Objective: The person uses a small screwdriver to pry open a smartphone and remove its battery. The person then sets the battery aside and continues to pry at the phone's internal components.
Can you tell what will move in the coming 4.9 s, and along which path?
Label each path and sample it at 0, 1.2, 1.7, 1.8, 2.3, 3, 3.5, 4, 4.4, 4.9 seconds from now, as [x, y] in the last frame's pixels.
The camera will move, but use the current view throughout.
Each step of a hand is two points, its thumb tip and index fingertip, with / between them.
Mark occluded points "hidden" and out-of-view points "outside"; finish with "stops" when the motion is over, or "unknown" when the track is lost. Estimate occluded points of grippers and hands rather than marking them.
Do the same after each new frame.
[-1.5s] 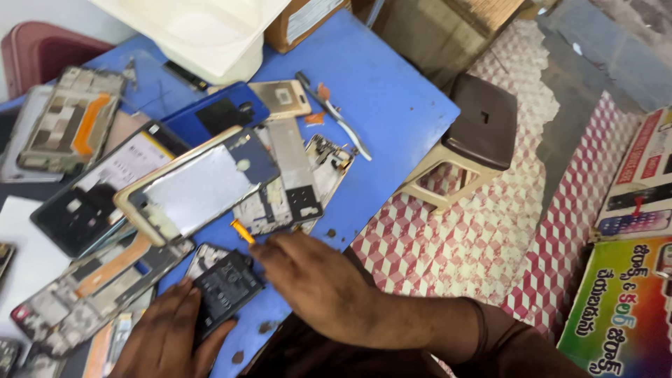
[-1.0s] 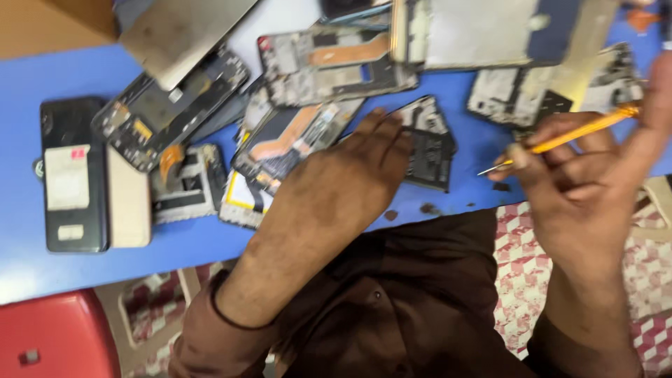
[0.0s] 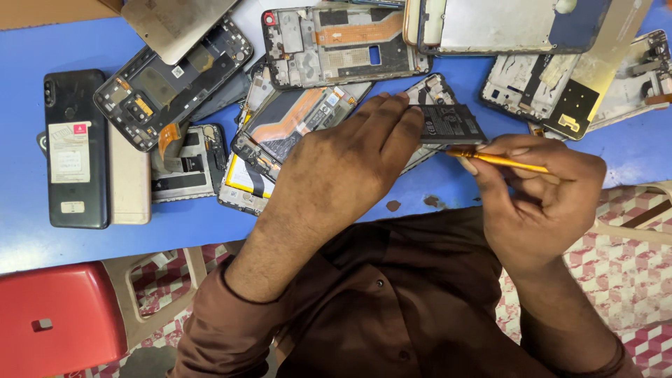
orange precision screwdriver: [496, 160] [524, 144] [525, 140] [521, 140] [511, 142] [496, 152] [491, 149] [487, 158] [477, 149] [482, 148]
black phone battery: [445, 124] [464, 119] [464, 112] [463, 112] [457, 99] [450, 95] [448, 97] stops
left hand: [396, 135]/[403, 111] [415, 149]/[440, 105] [416, 135]/[426, 107] [413, 131]/[423, 108] [414, 122]/[419, 107] [418, 121]/[409, 109] [407, 120]/[406, 105] [403, 125]/[405, 111] stops
right hand: [480, 160]/[533, 153] [503, 139]/[544, 127] [512, 134]/[550, 122] [507, 135]/[546, 120] [498, 141]/[529, 131] [497, 150]/[519, 146] [490, 149]/[512, 152] [488, 157]/[510, 156] [484, 154]/[497, 157] [496, 155]/[514, 158]

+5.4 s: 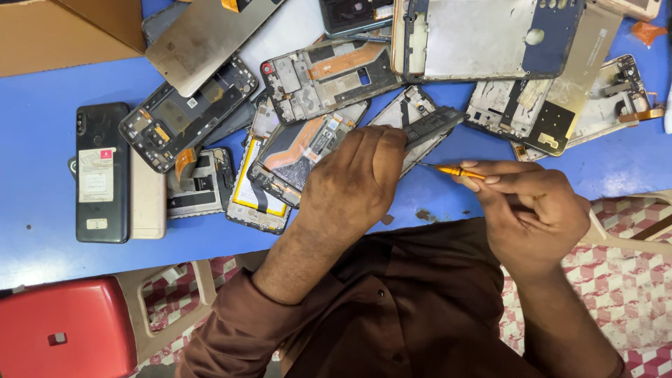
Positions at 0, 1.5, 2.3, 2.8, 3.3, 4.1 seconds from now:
orange precision screwdriver: [470, 174] [469, 179] [457, 172] [483, 165] [481, 164] [476, 153]
black phone battery: [429, 128] [413, 116] [421, 125] [406, 121] [395, 127] [391, 126]
left hand: [390, 150]/[391, 135] [388, 140]/[380, 127] [397, 145]/[388, 130] [399, 141]/[384, 115] [361, 124]/[370, 103] [357, 134]/[366, 114]
right hand: [477, 174]/[494, 179] [471, 176]/[488, 177] [454, 170]/[470, 169] [478, 162]/[496, 155] [477, 158]/[493, 154] [478, 146]/[489, 140]

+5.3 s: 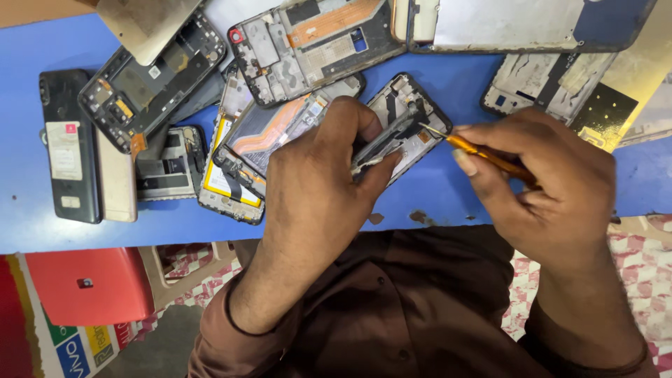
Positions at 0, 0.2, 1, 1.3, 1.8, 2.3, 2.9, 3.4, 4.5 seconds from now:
orange precision screwdriver: [483, 154] [478, 169] [437, 178] [454, 182] [456, 172] [444, 165] [449, 169] [448, 166] [451, 162]
black phone battery: [386, 139] [382, 132] [382, 135] [376, 133] [370, 131] stops
opened phone chassis with black rim: [399, 142] [395, 149] [381, 149] [368, 151] [357, 150] [350, 154] [361, 149] [353, 143] [360, 134]
left hand: [394, 159]/[364, 135] [394, 153]/[358, 127] [393, 157]/[356, 125] [388, 159]/[353, 125] [382, 157]/[346, 125] [379, 154]/[342, 124] [382, 154]/[345, 121] [378, 149]/[341, 119] [380, 148]/[343, 126]
right hand: [458, 152]/[472, 126] [458, 158]/[478, 142] [426, 189]/[455, 185] [422, 175]/[432, 166] [432, 171]/[442, 158] [420, 167]/[433, 155] [428, 176]/[440, 159] [418, 164]/[431, 151] [426, 164]/[435, 151]

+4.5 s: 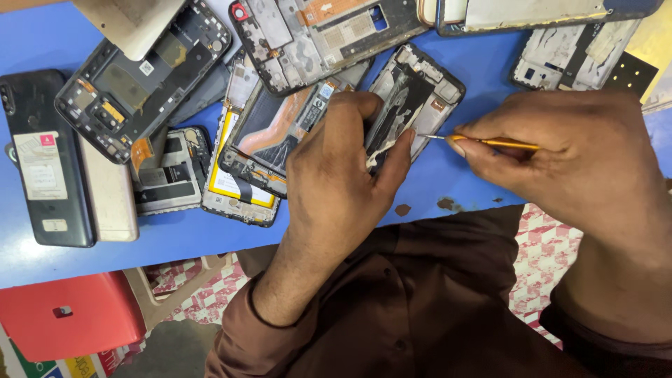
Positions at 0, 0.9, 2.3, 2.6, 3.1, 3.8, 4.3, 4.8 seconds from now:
orange precision screwdriver: [485, 142] [491, 139] [470, 143] [454, 141] [433, 133] [423, 129] [431, 126] [492, 160]
black phone battery: [397, 111] [396, 114] [396, 113] [397, 111] [396, 111] [394, 108] [385, 105] [390, 110]
opened phone chassis with black rim: [405, 120] [412, 114] [403, 114] [405, 113] [405, 111] [403, 108] [403, 107] [399, 132]
left hand: [408, 134]/[370, 113] [410, 130]/[374, 99] [407, 130]/[374, 105] [407, 130]/[374, 105] [407, 130]/[374, 105] [405, 128]/[371, 103] [400, 126]/[358, 97] [365, 116]/[354, 91]
right hand: [457, 147]/[466, 132] [458, 141]/[473, 124] [450, 162]/[468, 147] [454, 161]/[461, 141] [457, 161]/[453, 139] [457, 168]/[438, 139] [469, 150]/[453, 116] [449, 162]/[474, 117]

